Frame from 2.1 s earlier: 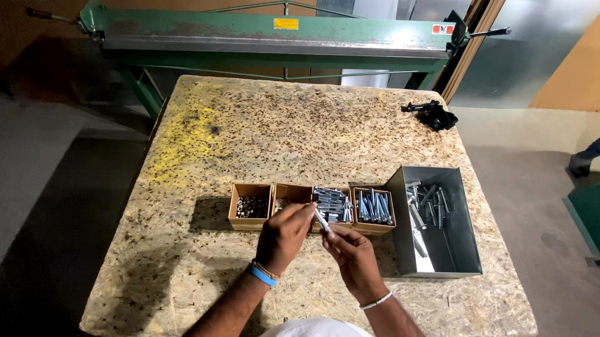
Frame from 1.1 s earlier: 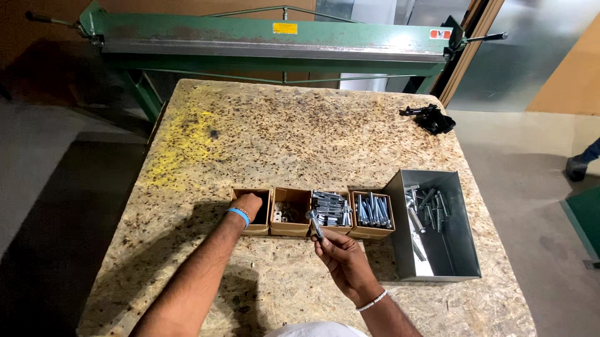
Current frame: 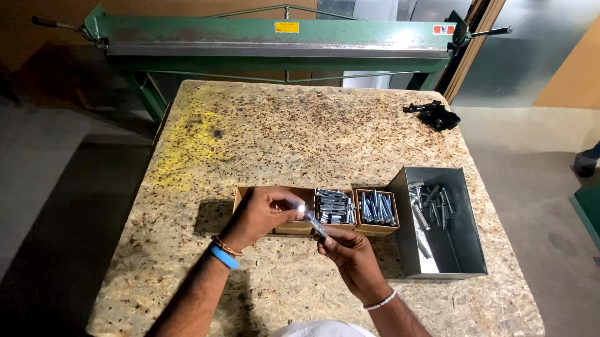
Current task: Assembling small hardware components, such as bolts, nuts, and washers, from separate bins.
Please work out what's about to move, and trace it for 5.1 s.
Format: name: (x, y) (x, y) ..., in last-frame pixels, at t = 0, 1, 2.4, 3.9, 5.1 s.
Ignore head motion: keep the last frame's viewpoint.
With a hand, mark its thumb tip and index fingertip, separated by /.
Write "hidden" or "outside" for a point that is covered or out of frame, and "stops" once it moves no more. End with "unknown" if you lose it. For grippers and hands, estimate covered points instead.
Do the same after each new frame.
silver anchor bolt with sleeve: (315, 224) (325, 237) stops
left hand: (302, 216)/(304, 202) (319, 229)/(310, 228) (300, 229)/(304, 229) (311, 230)/(306, 239) (309, 224)/(299, 244)
right hand: (324, 243)/(320, 230) (331, 249)/(329, 235) (334, 249)/(331, 236) (340, 249)/(333, 243) (341, 251)/(338, 240)

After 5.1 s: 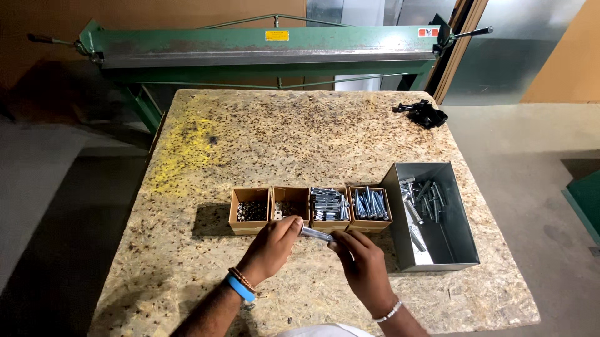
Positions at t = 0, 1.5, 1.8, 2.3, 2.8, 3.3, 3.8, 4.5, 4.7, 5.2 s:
left hand: (301, 221)/(292, 241) (304, 227)/(299, 238) (297, 218)/(294, 235) (300, 223)/(297, 236) (296, 216)/(288, 236) (303, 227)/(299, 237) (288, 211)/(297, 231) (305, 228)/(301, 236) (298, 218)/(295, 233) (300, 217)/(294, 237)
right hand: (333, 245)/(330, 235) (331, 242)/(342, 258) (326, 239)/(328, 253) (331, 239)/(339, 257) (323, 241)/(327, 247) (329, 241)/(342, 256) (330, 234)/(332, 243) (328, 244)/(340, 257) (328, 230)/(336, 252) (333, 233)/(335, 248)

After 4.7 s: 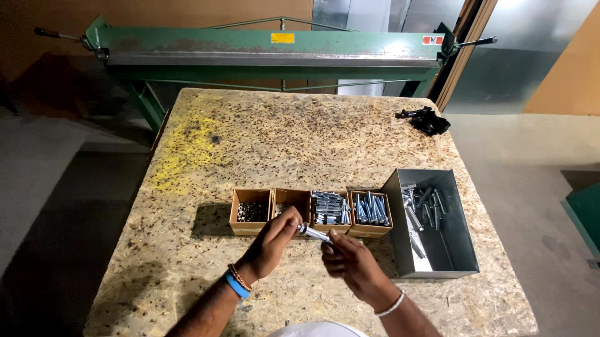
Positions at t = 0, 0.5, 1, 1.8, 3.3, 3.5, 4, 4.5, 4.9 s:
left hand: (300, 221)/(296, 236) (302, 220)/(295, 240) (304, 229)/(296, 236) (301, 226)/(300, 236) (298, 225)/(300, 229) (302, 227)/(300, 235) (300, 230)/(303, 225) (303, 235)/(299, 234) (302, 239)/(303, 231)
right hand: (329, 234)/(337, 256) (334, 237)/(336, 252) (332, 233)/(342, 258) (335, 237)/(336, 254) (331, 241)/(329, 225) (331, 240)/(328, 228) (334, 239)/(330, 232) stops

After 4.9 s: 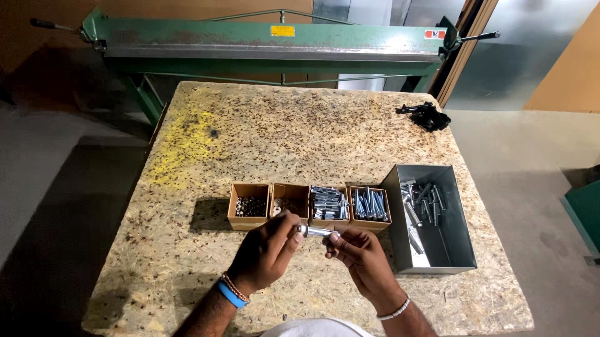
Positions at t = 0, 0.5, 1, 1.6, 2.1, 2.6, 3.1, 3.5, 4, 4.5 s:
silver anchor bolt with sleeve: (319, 232) (318, 238) (301, 266) (300, 267) (319, 244) (317, 252) (320, 257) (325, 266) (332, 258) (331, 254)
small hex nut: (299, 229) hidden hidden hidden (292, 243) (288, 256) (287, 262) (292, 278) hidden hidden
flat metal washer: (305, 230) (304, 237) (295, 251) (282, 270) (297, 243) (294, 256) (293, 261) (297, 276) hidden hidden
left hand: (299, 235)/(301, 227) (298, 241)/(300, 236) (279, 226)/(316, 230) (265, 221)/(312, 236) (318, 246)/(315, 244) (315, 261)/(315, 249) (317, 263)/(312, 263) (324, 274)/(315, 277) (317, 265)/(315, 289) (316, 257)/(317, 288)
right hand: (331, 237)/(326, 232) (328, 246)/(326, 234) (305, 267)/(302, 260) (307, 271)/(303, 261) (329, 255)/(328, 235) (333, 264)/(332, 240) (336, 268)/(334, 243) (344, 269)/(339, 249) (340, 266)/(339, 244) (342, 260)/(341, 241)

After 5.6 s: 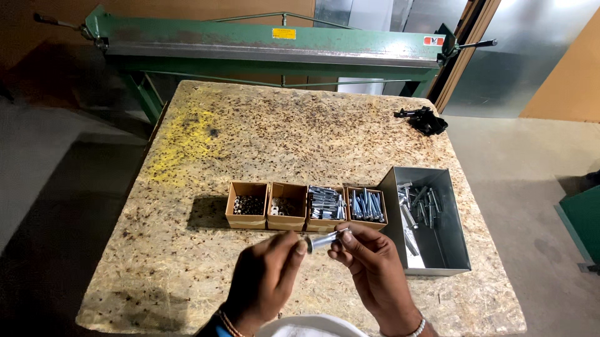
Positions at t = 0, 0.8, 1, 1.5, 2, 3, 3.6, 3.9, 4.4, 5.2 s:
silver anchor bolt with sleeve: (325, 240) (321, 239) (314, 243) (316, 242) (315, 238) (311, 236) (320, 227) (321, 230) (319, 250) (333, 286)
small hex nut: hidden hidden hidden (291, 247) (292, 244) (292, 242) hidden hidden hidden (277, 242)
flat metal washer: (308, 244) (306, 242) (303, 243) (297, 247) (297, 243) (296, 241) hidden hidden hidden (278, 253)
left hand: (304, 250)/(296, 257) (302, 246)/(303, 248) (291, 238)/(292, 260) (291, 233)/(289, 258) (291, 229)/(288, 255) (291, 229)/(300, 243) (280, 270)/(283, 258) (295, 226)/(300, 243) (302, 246)/(296, 263) (336, 326)/(330, 249)
right hand: (344, 236)/(337, 227) (340, 239)/(336, 231) (333, 245)/(332, 233) (329, 244)/(330, 232) (328, 240)/(328, 228) (319, 239)/(319, 225) (339, 224)/(335, 220) (342, 228)/(338, 223) (330, 256)/(323, 249) (333, 262)/(322, 283)

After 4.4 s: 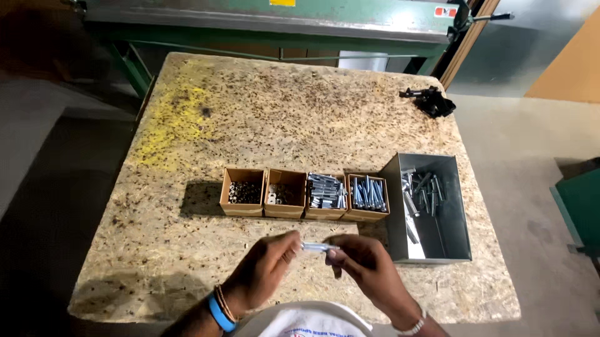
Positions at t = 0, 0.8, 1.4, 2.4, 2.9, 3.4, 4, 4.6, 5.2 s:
silver anchor bolt with sleeve: (318, 247) (334, 294) (324, 288) (316, 312) (309, 318) (304, 303) (312, 301) (306, 281) (311, 285)
left hand: (300, 245)/(294, 261) outside/(333, 255) (321, 326)/(322, 285) (317, 285)/(326, 265) (312, 293)/(319, 268) (301, 275)/(311, 250) (312, 283)/(308, 264) (303, 260)/(296, 243) (312, 275)/(318, 250)
right hand: (330, 254)/(322, 245) (334, 265)/(323, 288) (319, 294)/(315, 318) (313, 329)/(303, 310) (330, 289)/(298, 308) (297, 336)/(307, 335) (307, 300)/(301, 310) (301, 298)/(300, 289) (314, 273)/(309, 254)

